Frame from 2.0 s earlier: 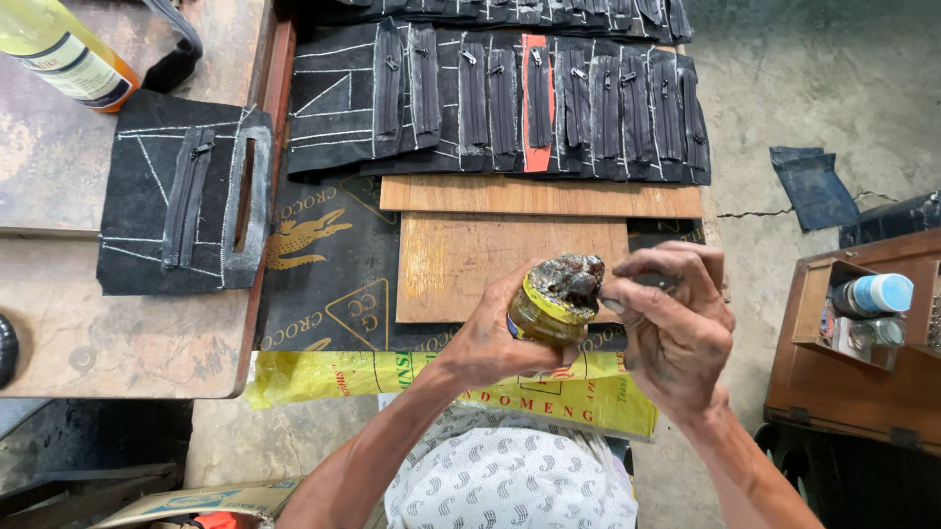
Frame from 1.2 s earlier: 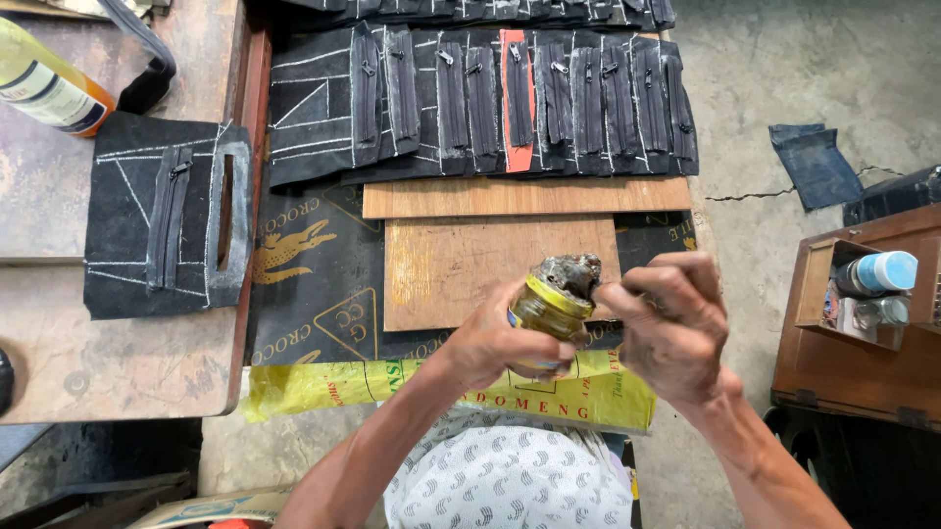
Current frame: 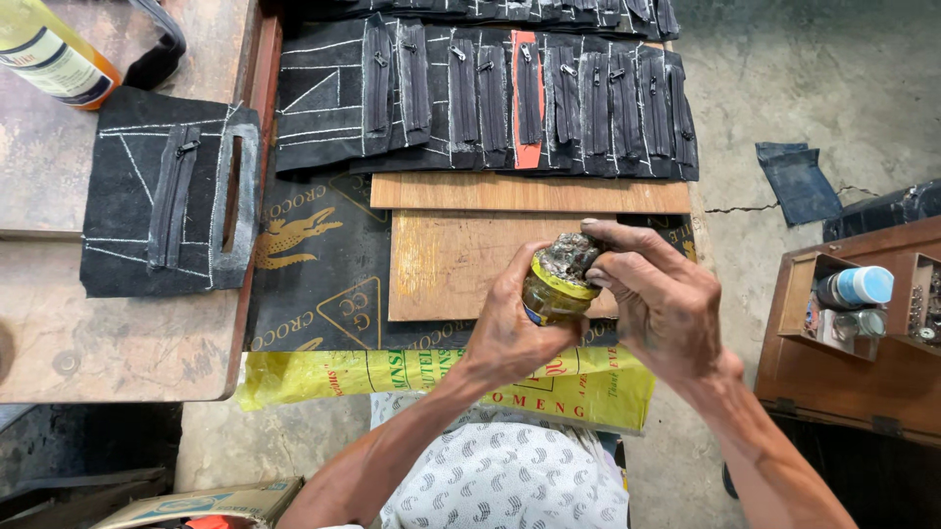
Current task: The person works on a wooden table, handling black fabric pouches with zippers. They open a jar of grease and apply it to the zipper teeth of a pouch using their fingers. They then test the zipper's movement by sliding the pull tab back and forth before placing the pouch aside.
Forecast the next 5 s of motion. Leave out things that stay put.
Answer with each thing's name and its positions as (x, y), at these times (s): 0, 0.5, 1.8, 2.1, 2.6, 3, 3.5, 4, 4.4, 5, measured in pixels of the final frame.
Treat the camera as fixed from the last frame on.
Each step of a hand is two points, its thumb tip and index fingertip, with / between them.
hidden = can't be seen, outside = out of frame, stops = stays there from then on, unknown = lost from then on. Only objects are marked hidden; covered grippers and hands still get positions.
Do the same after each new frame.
jar with yellow rim: (560, 282) (570, 287) (561, 278) (561, 288) (557, 289) (554, 276) (548, 283) (566, 291) (576, 298) (562, 292)
left hand: (582, 324)/(569, 251) (587, 323)/(568, 245) (593, 318)/(569, 245) (591, 328)/(571, 251) (577, 323)/(561, 252) (568, 311)/(546, 240) (573, 321)/(554, 244) (589, 331)/(577, 254) (598, 337)/(583, 257) (587, 329)/(570, 253)
right hand: (596, 261)/(596, 256) (625, 211)/(613, 227) (617, 266)/(625, 262) (656, 254)/(651, 287) (586, 306)/(592, 277) (615, 306)/(624, 298) (716, 226)/(688, 255) (727, 219)/(689, 264) (730, 234)/(692, 268) (653, 258)/(669, 195)

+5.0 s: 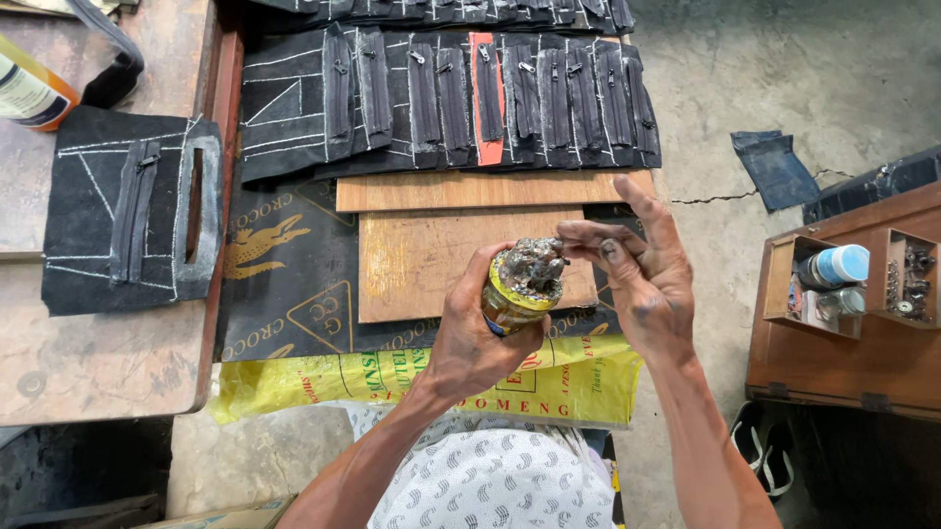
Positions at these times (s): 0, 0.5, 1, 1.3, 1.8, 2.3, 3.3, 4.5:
jar with yellow rim: (522, 287) (542, 272) (522, 266) (550, 278) (519, 258) (522, 242) (547, 257) (424, 201)
left hand: (548, 321)/(527, 248) (550, 303)/(529, 237) (534, 302)/(515, 234) (562, 325)/(552, 254) (549, 306)/(533, 237) (525, 271)/(503, 212) (541, 288)/(529, 220) (430, 223)/(386, 177)
right hand: (606, 247)/(617, 186) (567, 282)/(591, 213) (638, 245)/(648, 182) (578, 300)/(590, 203) (605, 255)/(653, 171) (570, 261)/(650, 185) (578, 258)/(565, 200) (517, 286)/(506, 280)

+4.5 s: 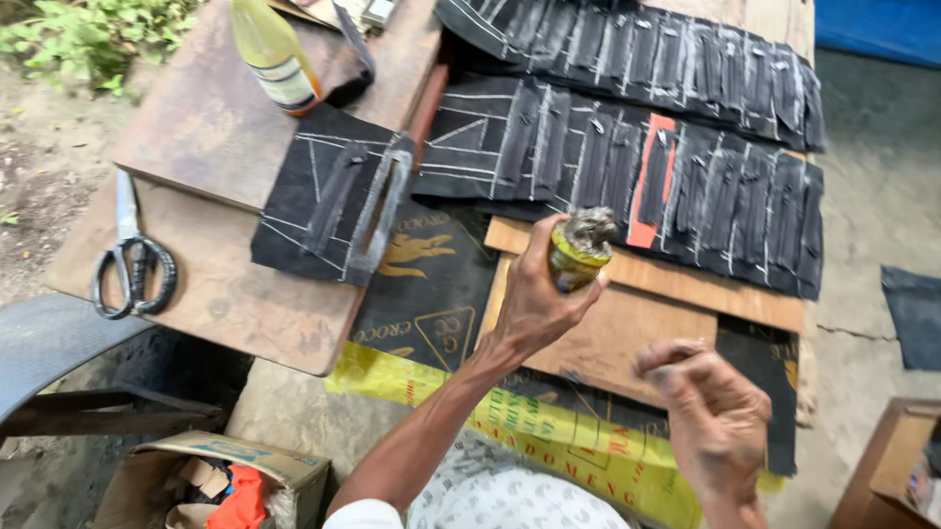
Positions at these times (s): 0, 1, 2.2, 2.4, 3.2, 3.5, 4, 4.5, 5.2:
jar with yellow rim: (581, 250) (363, 11) (380, 57) stops
black fabric pouch panel with slot: (809, 264) (809, 264) (809, 264) (809, 264) (809, 264) (809, 264) (809, 264) (843, 268) outside
black zipper strip: (810, 223) (810, 223) (810, 223) (810, 223) (810, 223) (810, 223) (810, 223) (839, 254) outside
left hand: (603, 281)/(579, 226) (392, 30)/outside (595, 267)/(589, 227) (614, 281)/(604, 245) (729, 400)/(722, 372) (797, 396)/(791, 348) (727, 331)/(739, 329) (719, 285)/(734, 277) (708, 275)/(732, 265)
right hand: (675, 375)/(664, 364) (625, 303)/(634, 292) (631, 273)/(646, 239) (638, 291)/(661, 261) (749, 387)/(739, 352) (765, 418)/(744, 390) (832, 258)/(822, 265) (830, 231)/(848, 225) outside

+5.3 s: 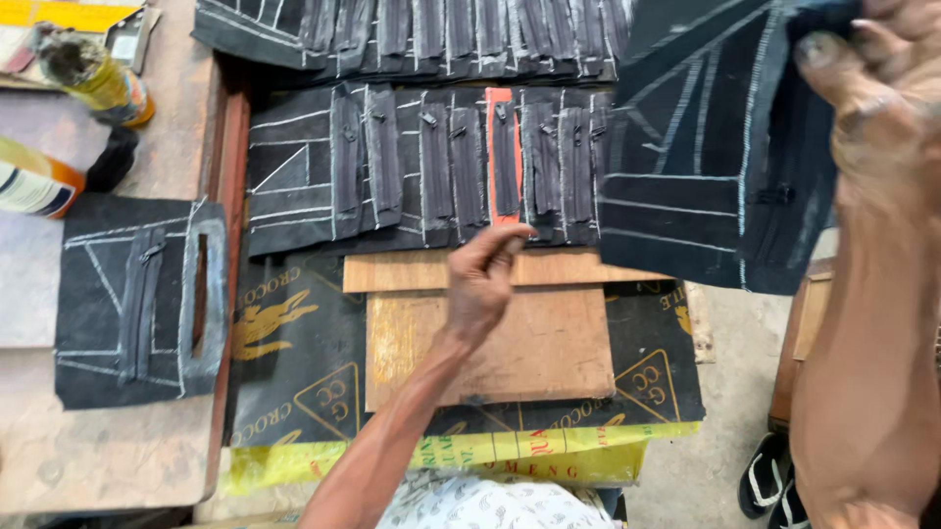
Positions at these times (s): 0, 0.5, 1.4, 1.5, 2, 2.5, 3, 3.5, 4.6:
black fabric pouch panel with slot: (713, 154) (479, 192) (480, 194) (483, 195) (473, 214) (473, 214) (473, 214) (473, 214) (494, 371)
black zipper strip: (794, 162) (526, 183) (533, 173) (538, 167) (509, 274) (493, 349) (490, 331) (453, 338) hidden
left hand: (514, 241)/(526, 230) (442, 265)/(438, 215) (514, 239)/(515, 220) (514, 237)/(514, 213) (513, 300)/(501, 268) (472, 343)/(471, 336) (471, 323)/(474, 316) (416, 305)/(421, 296) (388, 375)/(384, 337)
right hand: (807, 32)/(836, 6) (443, 332)/(472, 253) (565, 214)/(587, 178) (573, 210)/(594, 174) (537, 299)/(568, 237) (509, 345)/(519, 283) (501, 329)/(494, 295) (505, 319)/(506, 289) (680, 300)/(639, 280)

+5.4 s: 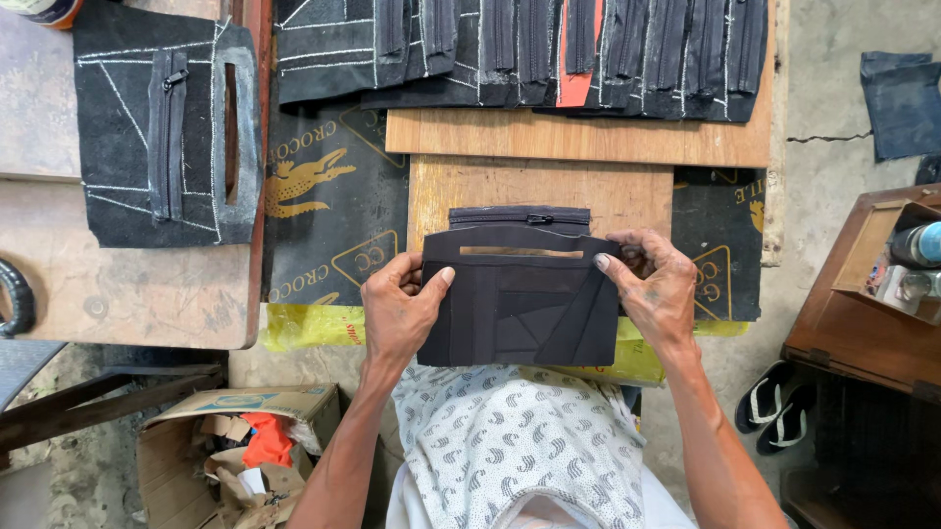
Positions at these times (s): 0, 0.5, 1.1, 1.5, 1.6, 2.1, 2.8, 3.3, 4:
black fabric pouch panel with slot: (520, 298) (518, 301) (518, 301) (517, 303) (518, 303) (521, 301) (518, 272) stops
left hand: (449, 268)/(439, 264) (444, 263)/(436, 272) (446, 265)/(437, 273) (446, 267)/(438, 274) (445, 267)/(439, 273) (463, 273)/(452, 261) (469, 225)/(462, 216) stops
right hand: (600, 258)/(611, 238) (598, 256)/(606, 238) (598, 256)/(606, 241) (598, 258)/(606, 242) (599, 259)/(607, 244) (606, 258)/(614, 242) (598, 225)/(607, 218) stops

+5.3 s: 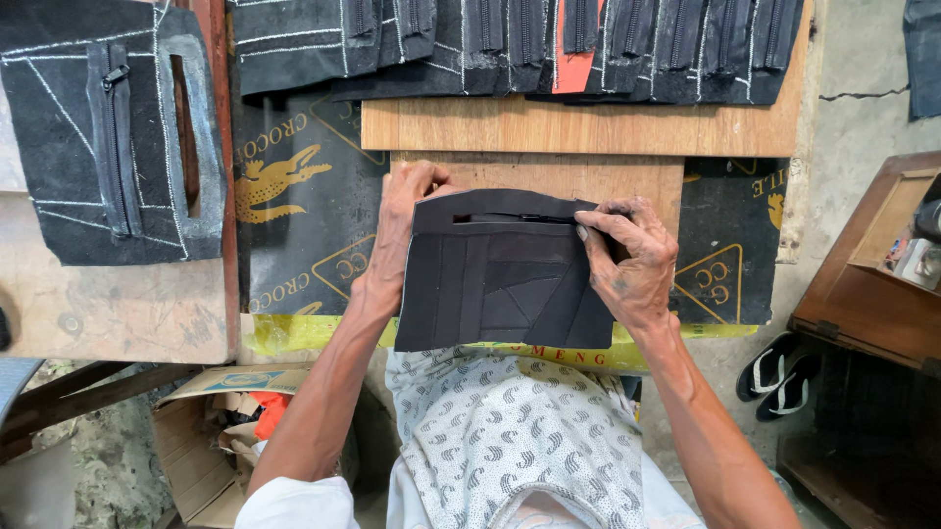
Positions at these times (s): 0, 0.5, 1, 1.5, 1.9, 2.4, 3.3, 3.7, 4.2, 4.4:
left hand: (463, 221)/(457, 201) (446, 223)/(447, 200) (441, 221)/(448, 200) (431, 216)/(442, 201) (436, 219)/(442, 202) (436, 216)/(442, 200) (441, 218)/(435, 205) stops
right hand: (584, 228)/(583, 212) (579, 232)/(578, 215) (579, 231)/(576, 216) (577, 231)/(574, 217) (578, 233)/(565, 216) (583, 235)/(566, 216) (555, 235)/(553, 209) (562, 226)/(555, 209) (556, 230)/(550, 209) (552, 232)/(545, 211)

